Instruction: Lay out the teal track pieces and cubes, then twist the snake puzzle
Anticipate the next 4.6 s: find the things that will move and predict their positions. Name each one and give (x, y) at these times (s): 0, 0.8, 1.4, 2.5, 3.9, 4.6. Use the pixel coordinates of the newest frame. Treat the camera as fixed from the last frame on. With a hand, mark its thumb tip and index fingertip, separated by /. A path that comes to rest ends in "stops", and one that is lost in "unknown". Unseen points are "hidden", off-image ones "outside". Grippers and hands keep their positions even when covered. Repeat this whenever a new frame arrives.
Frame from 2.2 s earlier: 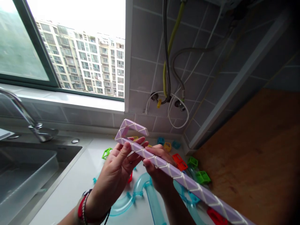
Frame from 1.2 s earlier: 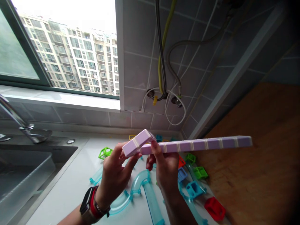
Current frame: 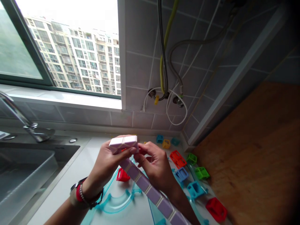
purple snake puzzle: (134, 172) (131, 174) (131, 173) (144, 145) stops
left hand: (135, 149)/(133, 146) (135, 145)/(133, 149) (132, 142)/(131, 145) unknown
right hand: (133, 156)/(130, 148) (143, 151)/(141, 145) (129, 160)/(134, 148) (144, 143)/(141, 147) (149, 142)/(146, 145) (149, 144)/(150, 145)

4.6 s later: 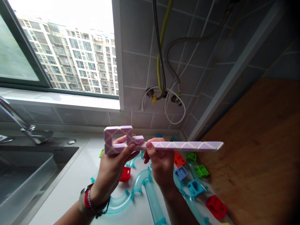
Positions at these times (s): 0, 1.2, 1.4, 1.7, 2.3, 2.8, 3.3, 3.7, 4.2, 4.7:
purple snake puzzle: (140, 145) (133, 147) (132, 146) (135, 145) (129, 138) (133, 143) (136, 138) (132, 137) (134, 137) (140, 138)
right hand: (146, 144)/(148, 144) (145, 145)/(145, 146) (145, 150)/(146, 138) (150, 145)/(145, 143) (155, 139)/(150, 133) (145, 146)/(147, 141) (137, 148)/(143, 146) (146, 145)/(148, 139) (146, 145)/(150, 139) (149, 141)/(154, 138)

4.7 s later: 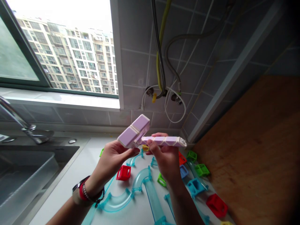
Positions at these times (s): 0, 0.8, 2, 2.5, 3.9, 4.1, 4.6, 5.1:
purple snake puzzle: (140, 136) (137, 139) (126, 136) (126, 137) (107, 139) (107, 139) (111, 140) (122, 139)
left hand: (139, 150)/(139, 143) (139, 151)/(137, 148) (134, 150)/(134, 140) (136, 151)/(137, 139) (105, 140)/(120, 131) (108, 142)/(122, 133) (118, 149)/(128, 137) (123, 143)/(133, 134)
right hand: (149, 139)/(153, 136) (143, 142)/(147, 137) (151, 144)/(146, 140) (139, 154)/(140, 141) (125, 165)/(125, 152) (124, 167)/(122, 152) (125, 166)/(124, 174) (143, 155)/(134, 158)

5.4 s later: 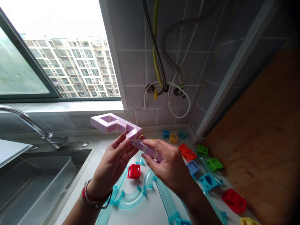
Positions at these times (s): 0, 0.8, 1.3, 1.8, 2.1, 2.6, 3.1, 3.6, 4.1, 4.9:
purple snake puzzle: (129, 131) (135, 134) (125, 132) (137, 136) (122, 137) (120, 139) (120, 143) (137, 131) (147, 122) (153, 123)
left hand: (131, 138)/(135, 131) (143, 146)/(144, 143) (130, 138)/(130, 132) (149, 157)/(148, 153) (140, 146)/(137, 144) (143, 146)/(143, 143) (147, 150)/(142, 144) (145, 150)/(142, 141) (140, 143)/(135, 139) (143, 149)/(138, 142)
right hand: (145, 155)/(141, 143) (150, 155)/(146, 148) (145, 146)/(150, 139) (154, 162)/(151, 156) (147, 150)/(153, 137) (152, 143)/(153, 135) (147, 144)/(148, 140) (152, 141)/(152, 134) (149, 144)/(153, 136) (148, 140)/(150, 153)

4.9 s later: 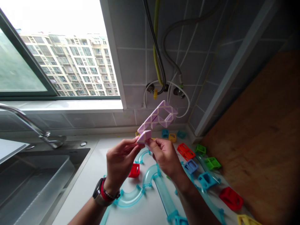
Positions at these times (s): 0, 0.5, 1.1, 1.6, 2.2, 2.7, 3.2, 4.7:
purple snake puzzle: (152, 122) (150, 124) (149, 133) (143, 125) (141, 125) (134, 121) (134, 121) (98, 158)
left hand: (142, 147)/(138, 141) (141, 145)/(136, 140) (144, 148)/(136, 136) (133, 141)/(131, 140) (136, 142)/(128, 144) (131, 145)/(130, 133) (133, 148)/(124, 139) (135, 160)/(132, 131)
right hand: (148, 139)/(150, 152) (146, 143)/(148, 140) (153, 140)/(151, 136) (149, 147)/(147, 139) (148, 146)/(149, 141) (142, 157)/(146, 136) (144, 155)/(146, 142) (149, 153)/(142, 139)

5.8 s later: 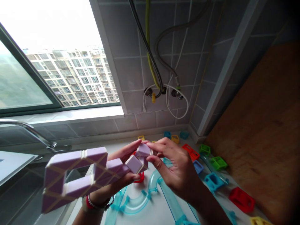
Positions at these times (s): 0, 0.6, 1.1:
purple snake puzzle: (98, 171) (112, 148) (137, 147)
left hand: (138, 175)/(137, 142) (129, 168)/(140, 147) (129, 160)/(144, 169)
right hand: (150, 158)/(145, 146) (155, 163)/(142, 156) (149, 177)/(142, 165)

